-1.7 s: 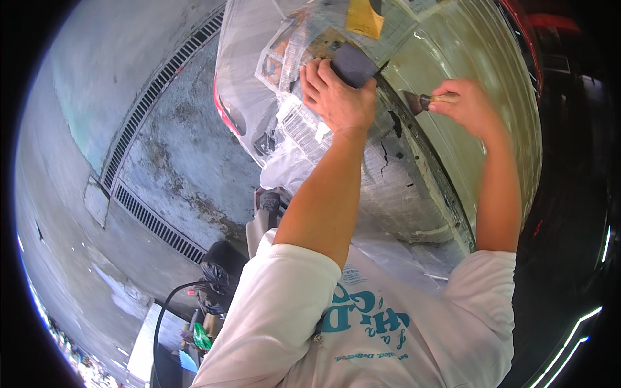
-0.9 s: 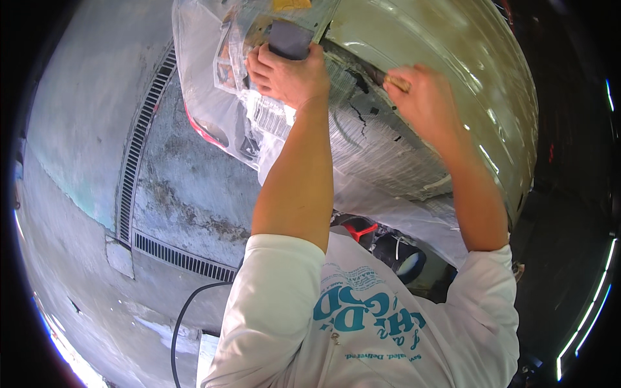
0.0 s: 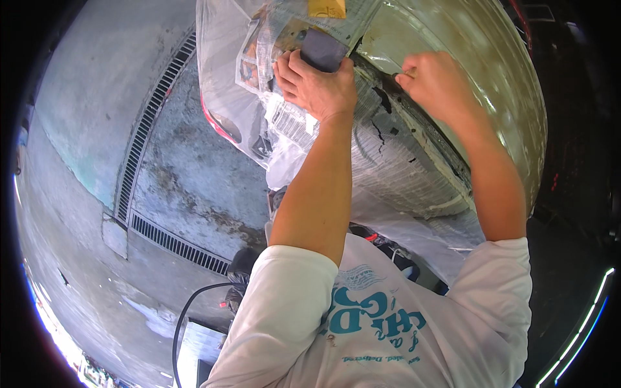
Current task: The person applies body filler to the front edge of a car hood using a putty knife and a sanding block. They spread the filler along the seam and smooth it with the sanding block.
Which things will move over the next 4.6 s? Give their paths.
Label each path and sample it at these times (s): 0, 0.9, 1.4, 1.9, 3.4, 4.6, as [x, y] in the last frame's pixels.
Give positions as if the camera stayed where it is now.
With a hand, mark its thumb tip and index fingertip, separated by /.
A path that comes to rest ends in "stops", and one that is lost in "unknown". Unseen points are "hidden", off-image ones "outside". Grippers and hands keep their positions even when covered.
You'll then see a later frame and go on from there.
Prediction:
putty knife with wooden handle: [397, 78] [394, 73] [446, 104] [443, 130] [440, 121] [431, 112]
right hand: [402, 80]/[415, 74] [398, 69]/[407, 66] [456, 108]/[460, 103] [445, 134]/[454, 135] [447, 118]/[455, 118] [434, 112]/[444, 109]

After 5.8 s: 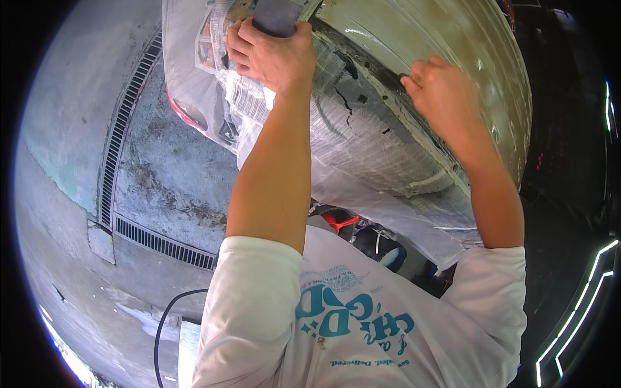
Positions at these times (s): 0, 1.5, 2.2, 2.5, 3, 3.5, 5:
putty knife with wooden handle: [404, 78] [400, 67] [386, 63] [445, 86] [375, 234] [345, 281] [432, 264]
dark gray sanding block: [277, 16] [283, 13] [279, 16] [272, 16] [259, 10] outside outside
left hand: [300, 27]/[246, 24] [305, 25]/[252, 20] [300, 25]/[250, 20] [294, 27]/[247, 22] [287, 18]/[236, 18] outside outside/[208, 4]
right hand: [409, 83]/[422, 76] [405, 62]/[415, 64] [395, 53]/[407, 53] [459, 90]/[458, 87] [369, 291]/[368, 292] [346, 281]/[351, 282] [432, 270]/[431, 263]

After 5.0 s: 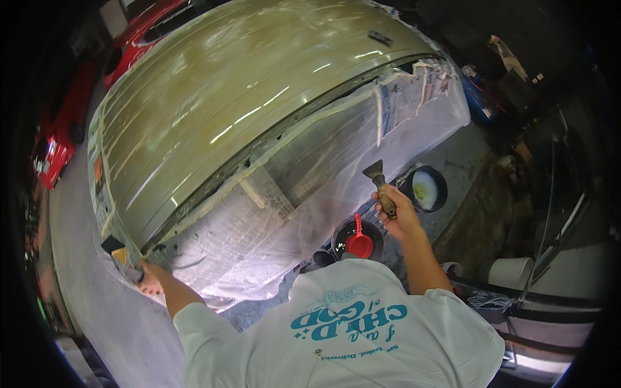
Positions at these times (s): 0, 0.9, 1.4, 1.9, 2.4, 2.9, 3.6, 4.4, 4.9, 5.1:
putty knife with wooden handle: [381, 186] [371, 193] [245, 173] [224, 170] [217, 162] [218, 164] [218, 162] [223, 158] [214, 172] [217, 163]
dark gray sanding block: [134, 274] [125, 283] [137, 267] stops
left hand: [138, 255]/[137, 282] [127, 271]/[132, 301] [146, 254]/[140, 279] stops
right hand: [388, 189]/[381, 186] [378, 194]/[371, 192] [245, 178]/[240, 166] [228, 170]/[230, 164] [217, 160]/[219, 154] [222, 164]/[224, 156] [215, 160]/[217, 152] [220, 156]/[223, 147] [216, 172]/[219, 163] [212, 162]/[216, 153]

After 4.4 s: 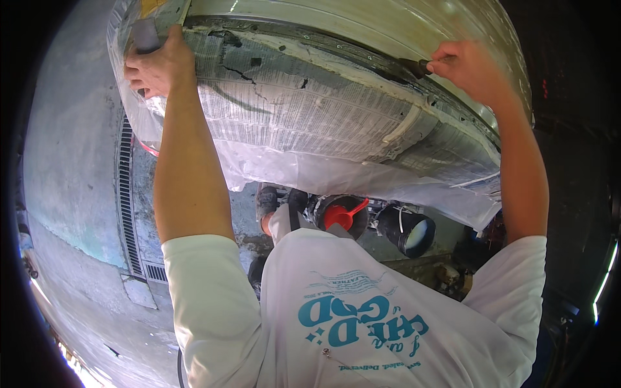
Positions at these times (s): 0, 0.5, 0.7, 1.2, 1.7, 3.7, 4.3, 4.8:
putty knife with wooden handle: [423, 67] [406, 64] [410, 59] [407, 64] [399, 62] [402, 57] [399, 52] [407, 59]
right hand: [429, 65]/[436, 62] [411, 68]/[422, 67] [411, 53]/[421, 53] [409, 60]/[424, 60] [399, 64]/[416, 61] [408, 59]/[419, 57] [408, 56]/[418, 51] [415, 56]/[425, 53]

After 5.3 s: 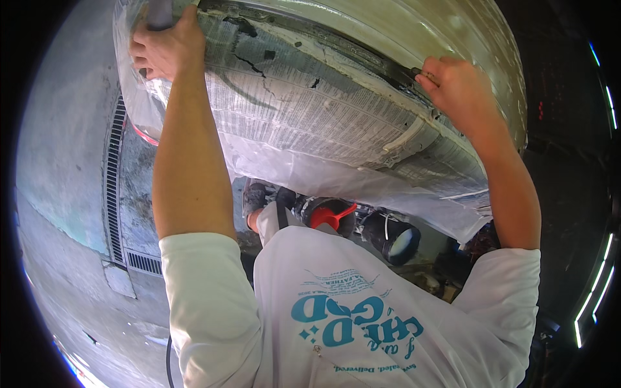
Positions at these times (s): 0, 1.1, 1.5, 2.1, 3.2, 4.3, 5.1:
putty knife with wooden handle: [416, 74] [406, 64] [427, 74] [423, 77] [446, 78] [402, 151] [392, 198]
dark gray sanding block: [160, 14] [163, 14] [163, 13] [161, 13] [166, 13] [169, 16] [179, 9]
left hand: [192, 9]/[140, 30] [196, 10]/[147, 28] [195, 10]/[146, 27] [196, 9]/[147, 25] [197, 12]/[146, 28] [197, 16]/[155, 30] [203, 13]/[160, 25]
right hand: [422, 79]/[432, 75] [411, 68]/[424, 65] [434, 76]/[442, 73] [428, 80]/[437, 74] [456, 85]/[461, 82] [392, 166]/[417, 139] [379, 212]/[398, 197]

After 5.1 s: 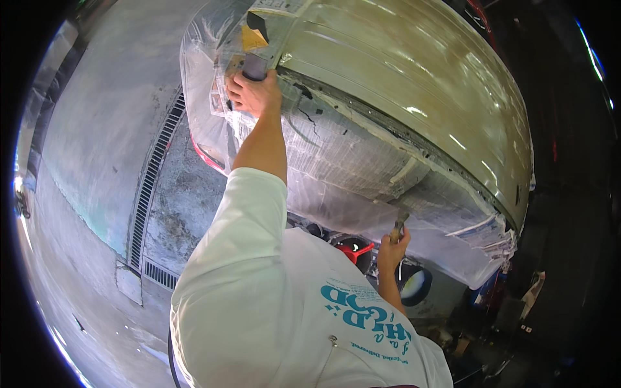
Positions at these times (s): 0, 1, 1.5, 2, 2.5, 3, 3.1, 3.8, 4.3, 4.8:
putty knife with wooden handle: [399, 226] [402, 130] [404, 119] [400, 119] [398, 121] [397, 123] [397, 124] [398, 114] [395, 119] [402, 121]
dark gray sanding block: [254, 67] [256, 69] [256, 74] [252, 68] [254, 67] [315, 90] [316, 98] stops
left hand: [271, 74]/[240, 75] [274, 72]/[241, 75] [275, 73]/[241, 76] [272, 73]/[241, 73] [269, 74]/[243, 70] [308, 98]/[310, 76] [310, 103]/[310, 83] stops
right hand: [388, 236]/[404, 226] [403, 133]/[406, 130] [407, 115]/[413, 115] [401, 119]/[410, 117] [398, 116]/[406, 115] [396, 116]/[403, 113] [400, 127]/[404, 122] [402, 115]/[405, 111] [398, 121]/[402, 116] [405, 125]/[412, 121]

